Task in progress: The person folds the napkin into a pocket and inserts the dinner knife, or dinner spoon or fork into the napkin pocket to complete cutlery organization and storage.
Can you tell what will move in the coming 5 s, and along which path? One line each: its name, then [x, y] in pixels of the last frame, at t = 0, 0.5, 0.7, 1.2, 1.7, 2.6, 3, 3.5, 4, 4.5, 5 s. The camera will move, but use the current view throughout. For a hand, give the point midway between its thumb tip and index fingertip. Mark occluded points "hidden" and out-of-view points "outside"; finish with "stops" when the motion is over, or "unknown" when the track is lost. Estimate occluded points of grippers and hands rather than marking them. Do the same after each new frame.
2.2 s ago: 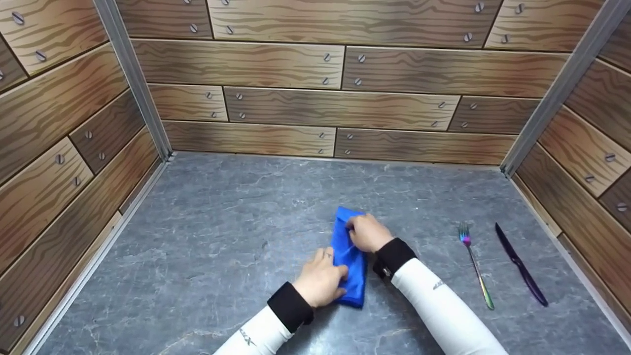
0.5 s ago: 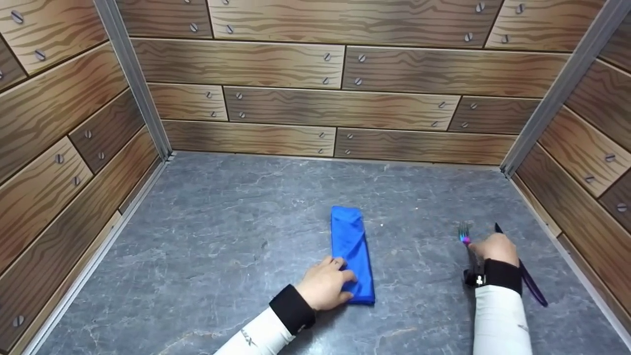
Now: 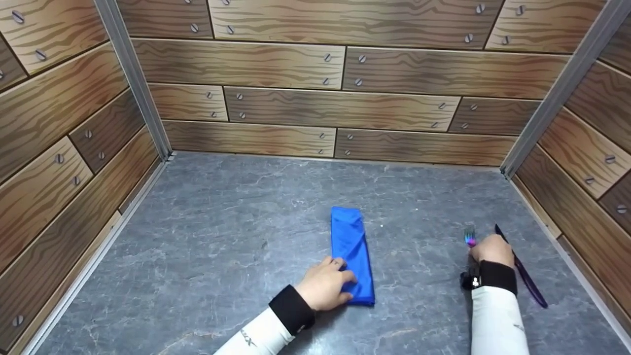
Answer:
iridescent metal fork: [473, 251] [472, 250] [472, 250] [463, 243] [420, 230] [358, 250] [357, 249] [358, 221] [350, 217] [344, 240] [340, 247]
left hand: [362, 290] [363, 290] [363, 290] [362, 290] [362, 278] [371, 271] [370, 271] [358, 292] [352, 302] stops

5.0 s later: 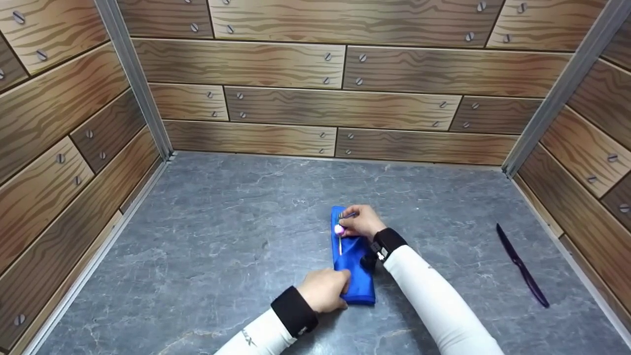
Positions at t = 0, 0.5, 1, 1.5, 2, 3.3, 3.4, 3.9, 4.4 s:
dark purple dinner knife: [521, 265] [521, 265] [521, 265] [521, 265] [521, 265] [512, 260] [512, 260] [511, 259] [502, 247]
right hand: [348, 225] [348, 227] [350, 228] [385, 215] [474, 219] [511, 256] [510, 257] [508, 256] [502, 244]

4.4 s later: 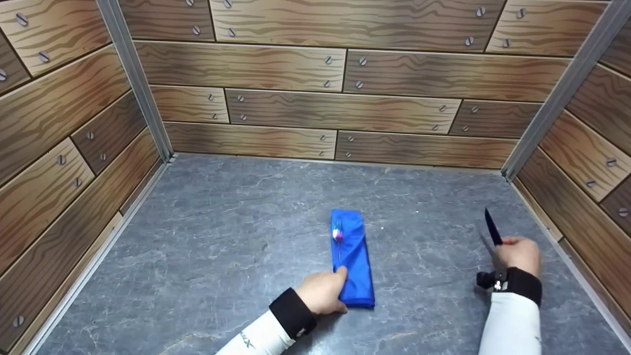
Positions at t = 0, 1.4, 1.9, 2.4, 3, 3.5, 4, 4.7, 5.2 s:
dark purple dinner knife: [502, 250] [369, 233] [361, 243] [361, 245] [364, 201] [357, 217] [353, 235] [354, 239] [354, 240]
left hand: [353, 297] [369, 259] [368, 271] [369, 270] [357, 298] stops
right hand: [502, 247] [377, 229] [371, 227] [373, 212] [380, 180] [369, 194] [362, 221] [366, 237] [366, 240]

